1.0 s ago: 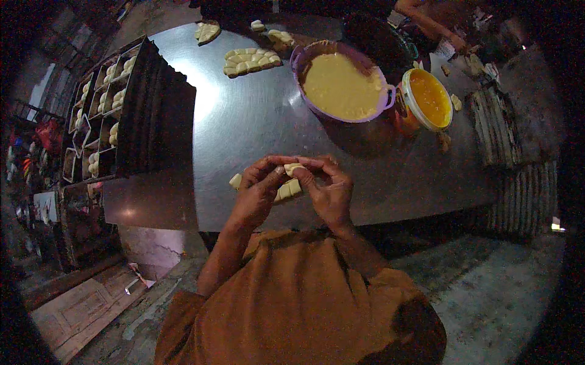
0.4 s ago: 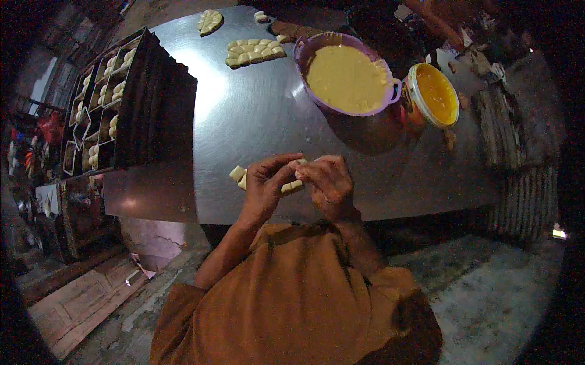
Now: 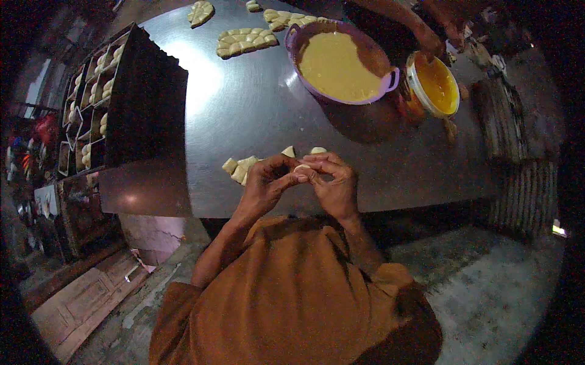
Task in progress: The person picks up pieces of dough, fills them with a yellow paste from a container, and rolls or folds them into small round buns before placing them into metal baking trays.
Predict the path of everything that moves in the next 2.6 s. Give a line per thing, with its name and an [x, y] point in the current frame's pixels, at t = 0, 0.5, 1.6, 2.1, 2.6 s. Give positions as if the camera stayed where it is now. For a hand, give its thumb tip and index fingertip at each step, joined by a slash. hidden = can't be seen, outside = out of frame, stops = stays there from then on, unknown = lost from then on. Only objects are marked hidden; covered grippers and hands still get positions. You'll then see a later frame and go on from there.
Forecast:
small round dough bun: [302, 170] [308, 198] [323, 163] hidden hidden
left hand: [302, 175]/[303, 169] [314, 201]/[311, 170] [264, 179]/[266, 163] [270, 171]/[269, 157] [274, 167]/[274, 154]
right hand: [306, 169]/[305, 162] [320, 194]/[320, 186] [287, 159]/[290, 148] [291, 135]/[292, 123] [297, 135]/[295, 131]

